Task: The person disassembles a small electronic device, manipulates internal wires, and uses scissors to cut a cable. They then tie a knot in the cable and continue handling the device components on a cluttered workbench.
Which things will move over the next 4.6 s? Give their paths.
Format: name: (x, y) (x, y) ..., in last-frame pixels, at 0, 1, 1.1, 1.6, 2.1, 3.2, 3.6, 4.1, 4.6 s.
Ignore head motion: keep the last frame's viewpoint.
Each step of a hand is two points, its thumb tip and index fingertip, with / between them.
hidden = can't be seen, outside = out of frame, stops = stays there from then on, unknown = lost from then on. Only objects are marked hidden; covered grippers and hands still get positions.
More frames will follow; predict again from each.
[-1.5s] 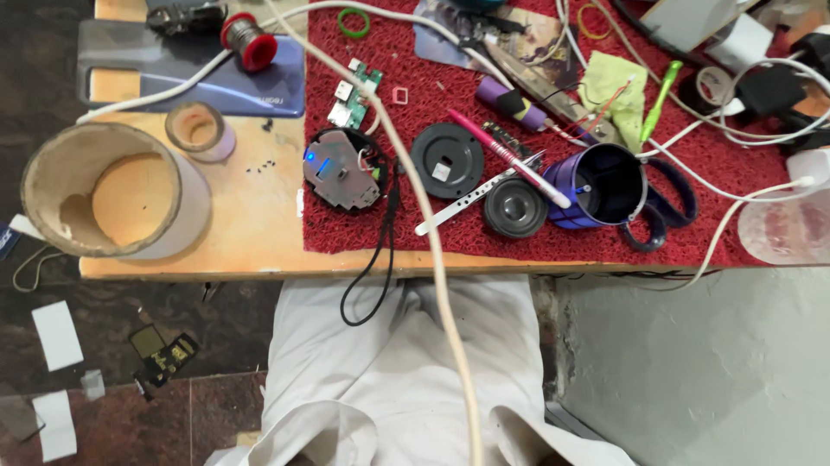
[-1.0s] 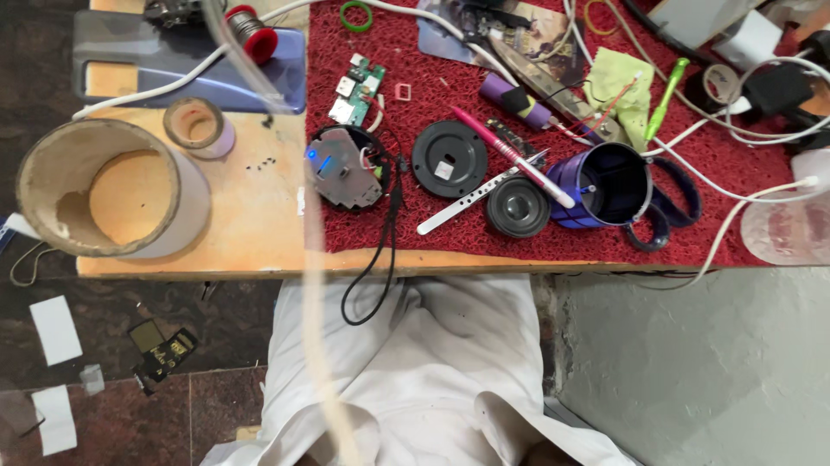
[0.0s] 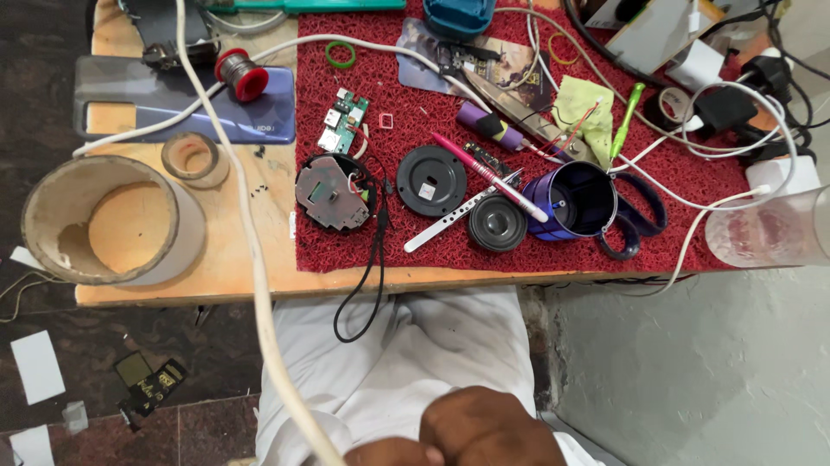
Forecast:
white cable with thin inner wires: (257, 259) (189, 302) (192, 287) (298, 246) (279, 266) (214, 249) (213, 215) (205, 216) (179, 200)
left hand: (450, 430)/(445, 431) (420, 365)/(422, 342) (416, 360)/(418, 338) (408, 443)/(395, 435) outside outside (419, 350)/(413, 302) (409, 297)/(400, 276) (403, 295)/(404, 272)
right hand: outside (467, 353)/(468, 361) (480, 346)/(475, 359) (543, 296)/(526, 329) (525, 407)/(513, 419) (373, 394)/(374, 341) (435, 318)/(421, 297) (449, 333)/(468, 266) (610, 224)/(636, 177)

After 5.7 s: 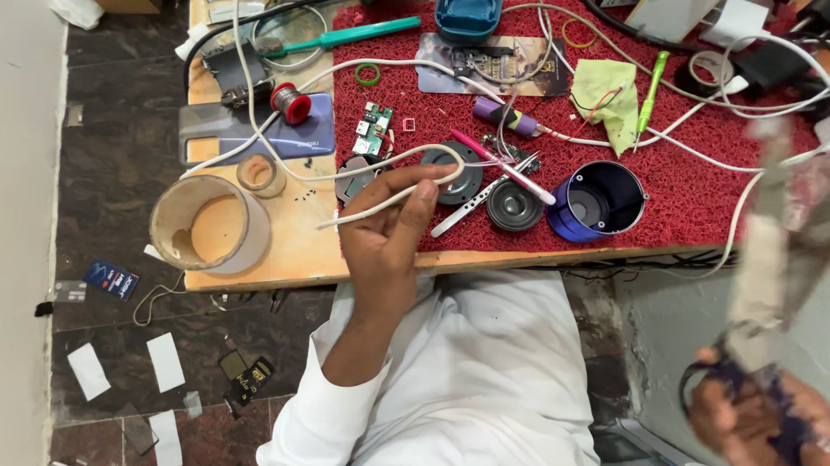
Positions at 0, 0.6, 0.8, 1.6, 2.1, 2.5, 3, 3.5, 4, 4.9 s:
white cable with thin inner wires: (305, 179) (303, 176) (309, 175) (312, 174) (294, 191) (299, 184) (306, 179) (296, 197) (330, 188) (326, 204)
large scissors with dark blue handles: (752, 330) (509, 330) (495, 314) (553, 304) (674, 131) (669, 122) (659, 126) stops
short piece of white cable sheath: hidden hidden hidden (353, 253) (431, 300) hidden hidden hidden hidden hidden
left hand: (430, 190)/(436, 174) (417, 220)/(420, 209) (431, 233)/(430, 226) (444, 262)/(419, 200) (472, 356)/(468, 254) (424, 258)/(420, 222) (451, 254)/(452, 232) (424, 319)/(424, 298) (415, 338)/(423, 319) (437, 309)/(436, 293)
right hand: (756, 391)/(687, 355) (592, 410)/(529, 347) (574, 397)/(489, 336) (597, 363)/(533, 312) (656, 205)/(696, 154) (672, 204)/(694, 159) (509, 280)/(471, 255) (473, 314)/(496, 299) (468, 263)/(464, 251) (450, 274)/(439, 255)

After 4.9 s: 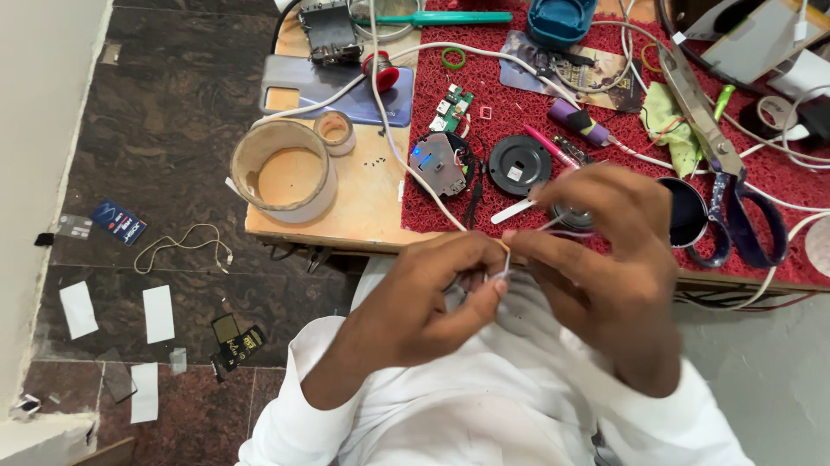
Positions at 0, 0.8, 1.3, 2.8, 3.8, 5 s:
white cable with thin inner wires: (405, 166) (367, 164) (363, 162) (366, 167) (386, 158) (383, 173)
left hand: (496, 291)/(495, 274) (470, 251)/(466, 240) (477, 250)/(470, 235) (473, 262)/(497, 236) (480, 261)/(473, 236) (478, 285)/(484, 250)
right hand: (515, 258)/(518, 235) (494, 243)/(487, 226) (499, 241)/(493, 224) (516, 259)/(504, 264) (649, 231)/(628, 276) (541, 314)/(531, 324)

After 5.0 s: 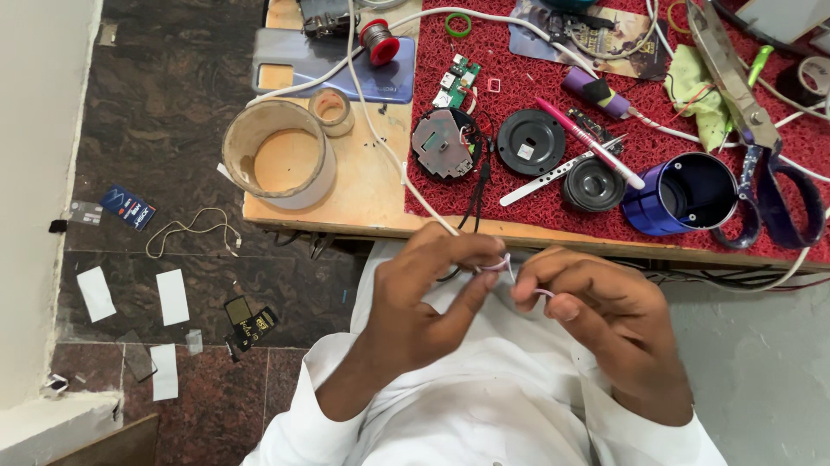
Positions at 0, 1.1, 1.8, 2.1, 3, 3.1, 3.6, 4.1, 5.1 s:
left hand: (493, 276)/(499, 239) (496, 272)/(482, 208) (482, 270)/(471, 226) (494, 287)/(500, 237) (473, 276)/(458, 255) (470, 278)/(457, 257) (468, 267)/(463, 249) (469, 261)/(462, 242) (476, 256)/(477, 255)
right hand: (562, 308)/(551, 317) (538, 292)/(525, 310) (510, 299)/(510, 293) (524, 269)/(514, 273) (494, 269)/(482, 260) (494, 272)/(485, 261) (487, 258)/(487, 251) (495, 269)/(482, 259) (487, 264)/(503, 254)

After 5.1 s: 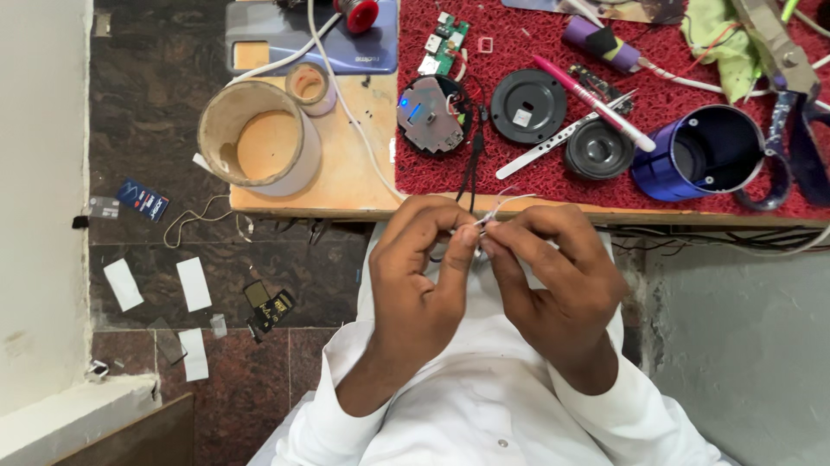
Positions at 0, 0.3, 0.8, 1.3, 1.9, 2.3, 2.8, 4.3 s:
white cable with thin inner wires: (363, 136) (365, 138) (346, 150) (355, 148) (383, 146) (364, 165) (359, 157) (487, 83)
left hand: (472, 229)/(474, 228) (475, 242)/(473, 237) (486, 263)/(484, 242) (488, 269)/(488, 249) (506, 286)/(483, 279) (491, 289)/(466, 282) (512, 295)/(506, 255) (456, 176)/(402, 112)
right hand: (486, 237)/(500, 226) (485, 238)/(495, 229) (556, 264)/(559, 292) (621, 236)/(611, 278) (653, 237)/(617, 263) (580, 272)/(582, 296) (626, 303)/(624, 289) outside/(774, 96)

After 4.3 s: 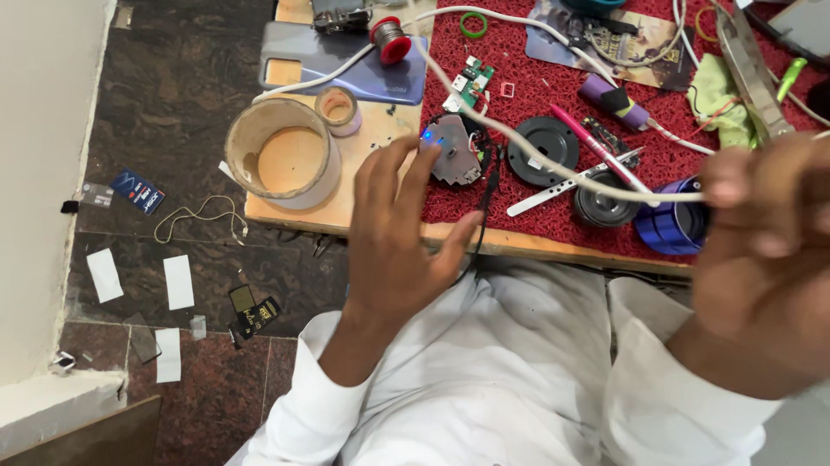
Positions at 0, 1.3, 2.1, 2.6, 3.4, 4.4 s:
white cable with thin inner wires: (519, 140) (500, 128) (514, 138) (585, 137) (551, 146) (555, 130)
round black device with circuit board and strap: (455, 149) (456, 211) (449, 220) (447, 224) (466, 250) (479, 254)
left hand: (471, 215)/(432, 152) (482, 263)/(469, 190) (472, 274)/(438, 198) (476, 271)/(445, 200) (493, 302)/(466, 215) (497, 313)/(473, 219)
right hand: outside/(771, 191) (543, 216)/(554, 195) (590, 245)/(593, 239) (797, 217)/(783, 187) (595, 270)/(574, 243) (572, 261)/(558, 241)

